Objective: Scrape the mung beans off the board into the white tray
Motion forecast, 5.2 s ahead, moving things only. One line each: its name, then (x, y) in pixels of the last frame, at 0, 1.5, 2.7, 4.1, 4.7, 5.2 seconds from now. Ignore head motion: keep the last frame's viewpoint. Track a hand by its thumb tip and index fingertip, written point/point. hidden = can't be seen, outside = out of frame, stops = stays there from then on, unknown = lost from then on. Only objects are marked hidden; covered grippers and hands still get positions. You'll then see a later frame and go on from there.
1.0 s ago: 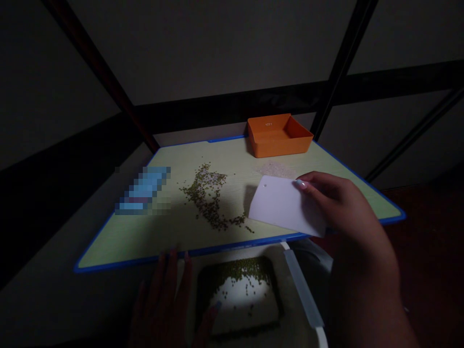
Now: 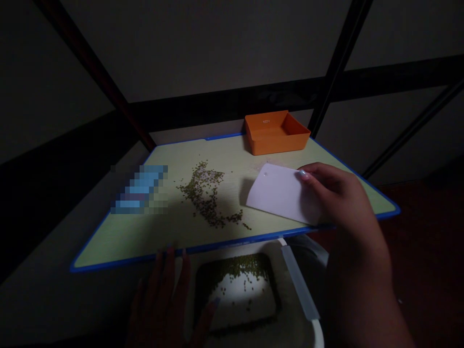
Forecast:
white plastic scraper: (283, 193) (277, 202) stops
right hand: (298, 175)/(295, 179) (284, 181)/(281, 188) stops

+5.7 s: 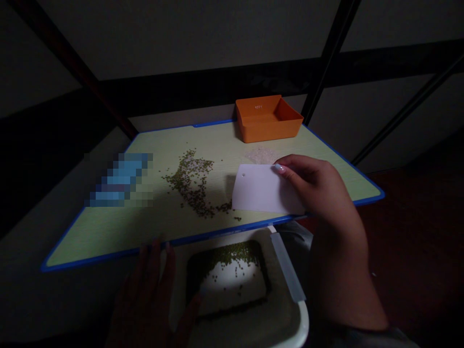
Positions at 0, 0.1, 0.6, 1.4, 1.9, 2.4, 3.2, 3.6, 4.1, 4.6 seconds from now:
white plastic scraper: (267, 189) (267, 189) (266, 190) (268, 195) (266, 196) (265, 197) (287, 185) (267, 232) (244, 246) (249, 235)
right hand: (276, 168)/(273, 174) (276, 168)/(273, 175) (274, 170)/(271, 176) (276, 172)/(273, 180) (274, 174)/(271, 181) (270, 175)/(270, 181) (307, 163)/(309, 173) (307, 254)/(295, 257) (275, 265)/(260, 268) (272, 258)/(260, 260)

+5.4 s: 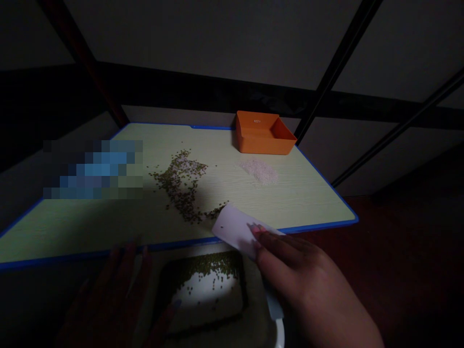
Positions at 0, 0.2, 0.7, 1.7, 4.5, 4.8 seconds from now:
white plastic scraper: (246, 231) (246, 227) (248, 192) (250, 225) (248, 209) (272, 228)
right hand: (267, 256)/(252, 259) (264, 252)/(249, 251) (260, 203)/(250, 202) (272, 243)/(258, 244) (270, 216)/(264, 221) (297, 238)/(289, 237)

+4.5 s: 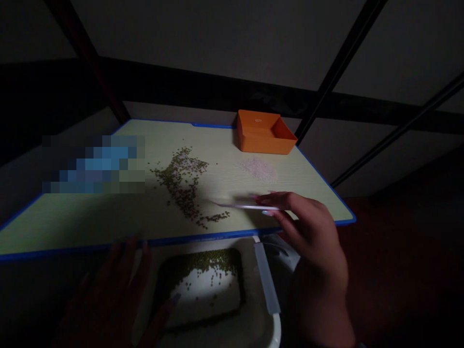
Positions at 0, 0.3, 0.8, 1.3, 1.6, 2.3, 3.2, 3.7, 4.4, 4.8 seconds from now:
white plastic scraper: (248, 206) (271, 224) (265, 227) (266, 222) (264, 201) (263, 205) (264, 218) (260, 221) (257, 229) (259, 229)
right hand: (269, 213)/(264, 218) (295, 235)/(288, 233) (292, 241)/(285, 244) (287, 233)/(287, 242) (276, 210)/(279, 217) (276, 207)/(272, 215) (286, 217)/(283, 229) (282, 219)/(278, 231) (282, 228)/(275, 237) (283, 228)/(278, 237)

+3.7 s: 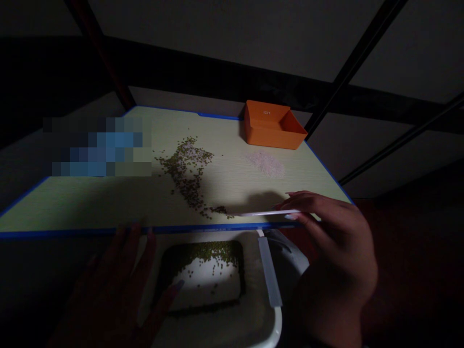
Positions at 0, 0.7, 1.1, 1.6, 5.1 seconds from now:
white plastic scraper: (267, 214) (263, 222) (266, 222) (264, 223) hidden
right hand: (291, 213)/(285, 225) (290, 222)/(283, 231) (291, 222)/(286, 231) (288, 225)/(282, 234) unknown

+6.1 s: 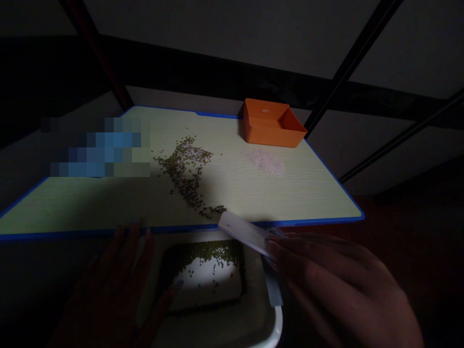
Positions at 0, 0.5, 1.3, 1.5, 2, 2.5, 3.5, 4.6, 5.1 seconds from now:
white plastic scraper: hidden (248, 229) (266, 171) (271, 170) (244, 235) (220, 221) (226, 190) (260, 211) (255, 210)

